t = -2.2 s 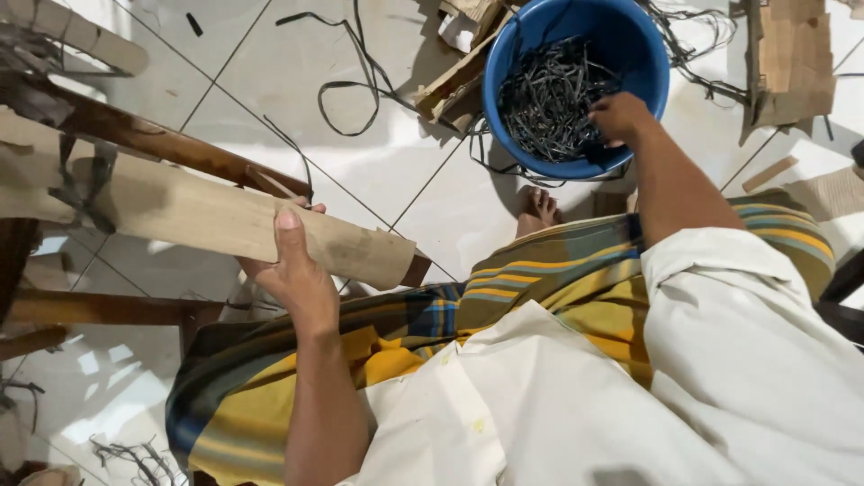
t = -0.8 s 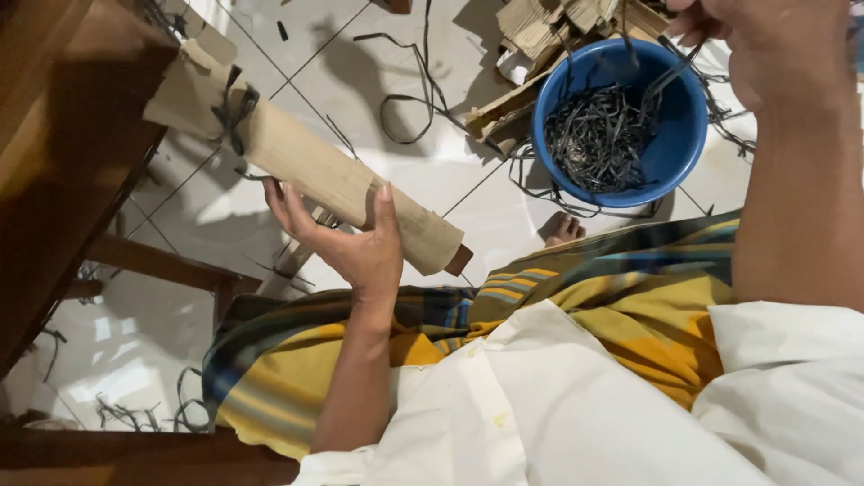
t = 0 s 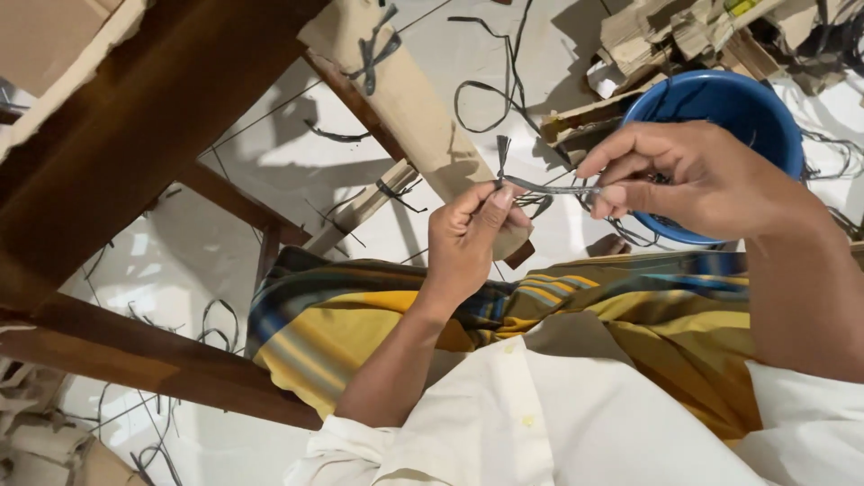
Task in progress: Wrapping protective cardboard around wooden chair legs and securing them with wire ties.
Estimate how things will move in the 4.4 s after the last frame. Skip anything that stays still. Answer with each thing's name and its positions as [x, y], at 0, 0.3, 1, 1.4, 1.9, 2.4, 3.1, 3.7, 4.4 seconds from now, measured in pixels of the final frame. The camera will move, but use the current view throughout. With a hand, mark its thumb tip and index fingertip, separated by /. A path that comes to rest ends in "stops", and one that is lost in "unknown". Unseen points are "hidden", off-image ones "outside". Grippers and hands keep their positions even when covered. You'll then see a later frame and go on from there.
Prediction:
black plastic tie strip: [547, 189] [527, 178] [510, 187] [504, 190] [470, 142] [468, 140] [443, 158] [475, 138] [437, 140]
left hand: [505, 196]/[526, 194] [477, 190]/[497, 187] [484, 291]/[474, 296] [438, 217]/[435, 227] [422, 181]/[413, 163] [409, 168]/[418, 166] [411, 187]/[424, 196] [460, 153]/[472, 143] [417, 130]/[422, 166]
right hand: [609, 195]/[581, 171] [601, 175]/[567, 172] [550, 253]/[554, 258] [516, 187]/[519, 191] [484, 139]/[482, 152] [459, 102]/[460, 122] [467, 156]/[474, 161] [485, 135]/[474, 146] [456, 127]/[452, 121]

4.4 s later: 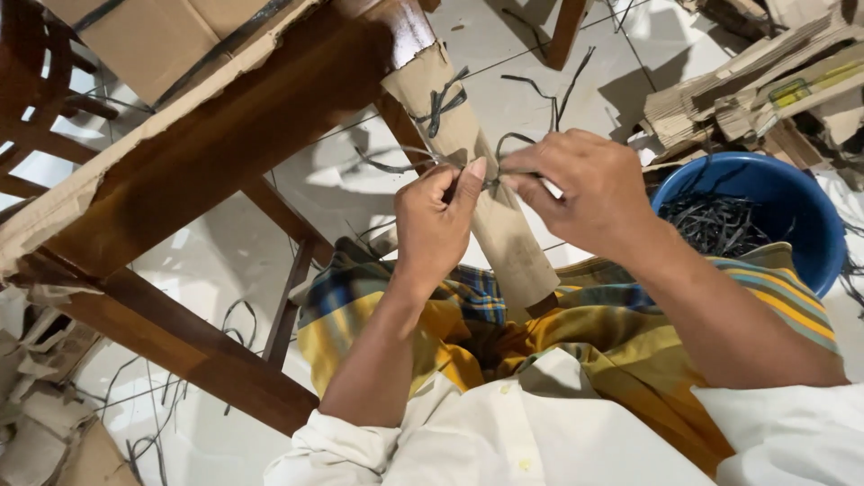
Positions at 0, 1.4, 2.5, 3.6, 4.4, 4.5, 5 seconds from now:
black plastic tie strip: [490, 181] [484, 195] [469, 180] [476, 185] [473, 181] [478, 178] [471, 175]
left hand: [474, 169]/[471, 202] [487, 202]/[480, 198] [387, 152]/[399, 198] [462, 184]/[448, 201] [464, 212]/[464, 224] [462, 201]/[471, 208] [482, 200]/[477, 162]
right hand: [510, 172]/[507, 166] [496, 187]/[510, 199] [532, 100]/[541, 139] [501, 190]/[496, 217] [525, 150]/[509, 173] [525, 151]/[509, 172] [522, 166]/[496, 185]

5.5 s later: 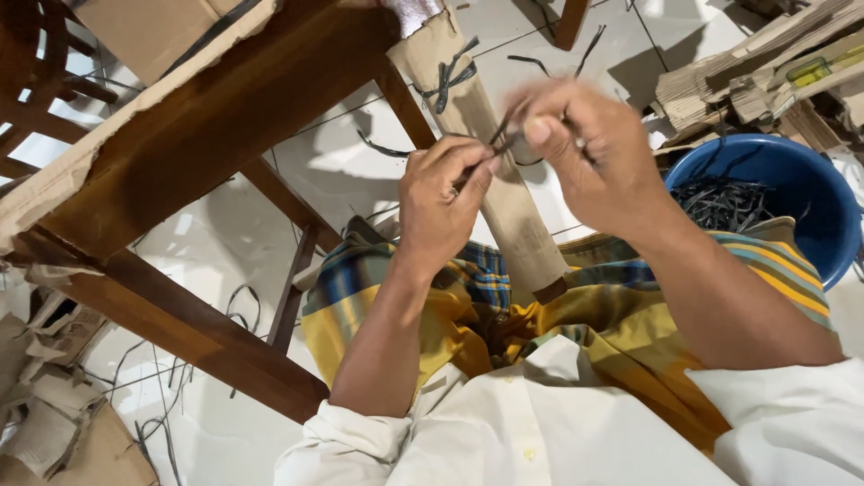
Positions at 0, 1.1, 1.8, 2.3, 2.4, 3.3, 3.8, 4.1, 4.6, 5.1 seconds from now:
black plastic tie strip: [497, 142] [479, 147] [468, 163] [469, 154] [469, 154] [472, 158] [471, 158] [475, 161] stops
left hand: [494, 163]/[495, 153] [481, 150]/[483, 147] [450, 145]/[442, 130] [462, 172]/[456, 139] [461, 166]/[461, 155] [475, 172]/[454, 142] [474, 174]/[458, 146] [467, 183]/[446, 164] [453, 187]/[461, 173] [457, 171]/[465, 174]
right hand: [543, 123]/[523, 122] [487, 165]/[491, 139] [476, 167]/[471, 161] [489, 163]/[489, 171] [485, 159]/[489, 168] [481, 152]/[482, 165] [480, 154]/[483, 167] [488, 150]/[498, 158] [516, 142]/[528, 148] [530, 160]/[539, 173]

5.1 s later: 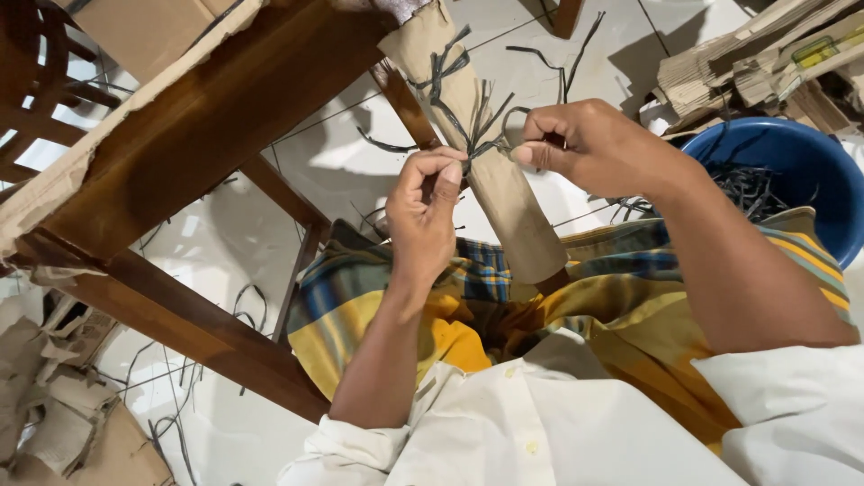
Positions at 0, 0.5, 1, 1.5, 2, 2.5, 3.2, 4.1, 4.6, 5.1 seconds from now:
left hand: [451, 164]/[460, 166] [446, 158]/[449, 175] [445, 152]/[445, 177] [434, 163]/[438, 189] [399, 170]/[410, 192] [416, 182]/[416, 216] [454, 213]/[451, 224] [582, 239]/[566, 257] [591, 238]/[573, 257] [581, 248]/[569, 268]
right hand: [525, 150]/[535, 164] [533, 134]/[541, 158] [527, 83]/[540, 114] [536, 77]/[541, 113] [558, 126]/[549, 137] [573, 139]/[568, 151] [560, 166]/[557, 171] [690, 214]/[684, 220] [679, 201]/[674, 204] [737, 239]/[728, 244]

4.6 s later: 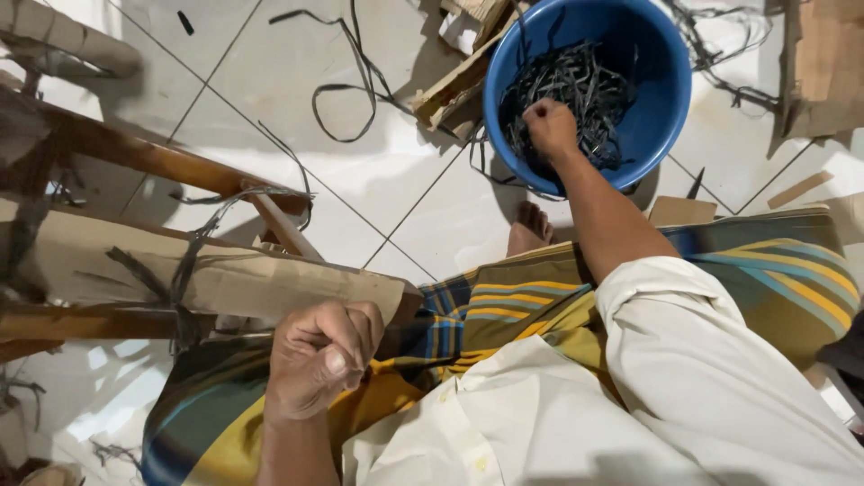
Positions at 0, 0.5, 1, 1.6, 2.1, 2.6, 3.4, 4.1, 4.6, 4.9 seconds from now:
black plastic tie strip: hidden hidden hidden [684, 43] [483, 74] [427, 111] [385, 187] [442, 249] [382, 223] [355, 250]
left hand: [347, 353]/[353, 365] [326, 392]/[340, 399] [322, 400]/[335, 406] [349, 439]/[353, 443] [369, 393]/[371, 390] [401, 288]/[334, 195] [365, 257]/[397, 264] [425, 355]/[413, 381] [305, 306]/[320, 312] [293, 355]/[300, 376]
right hand: [528, 112]/[526, 116] [597, 123]/[593, 131] [577, 140]/[581, 143] [682, 29]/[675, 29] [536, 77]/[509, 79] [455, 85]/[448, 106] [418, 118]/[423, 141] [459, 149]/[465, 159] [394, 189]/[412, 183] [381, 207]/[394, 208]

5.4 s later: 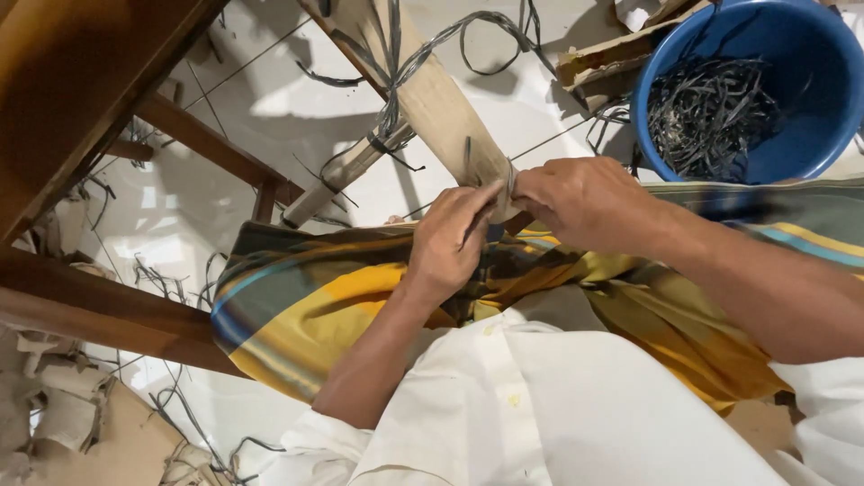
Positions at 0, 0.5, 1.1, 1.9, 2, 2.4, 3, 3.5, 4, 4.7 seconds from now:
black plastic tie strip: [509, 182] [505, 185] [512, 174] [488, 179] [493, 189] [499, 183] [500, 189] [505, 193] [496, 191] [498, 189]
left hand: [486, 210]/[502, 186] [506, 208]/[508, 194] [499, 202]/[508, 188] [477, 186]/[464, 159] [483, 196]/[483, 170] [505, 200]/[503, 191] [510, 207]/[481, 184] [508, 206]/[492, 179] [489, 200]/[460, 168] [493, 197]/[476, 170]
right hand: [530, 200]/[528, 202] [508, 208]/[520, 208] [527, 183]/[526, 182] [508, 195]/[511, 188] [522, 192]/[522, 188] [514, 189]/[521, 187] [515, 189]/[524, 193] [516, 190]/[525, 189] [508, 195]/[503, 187] [505, 208]/[528, 174]

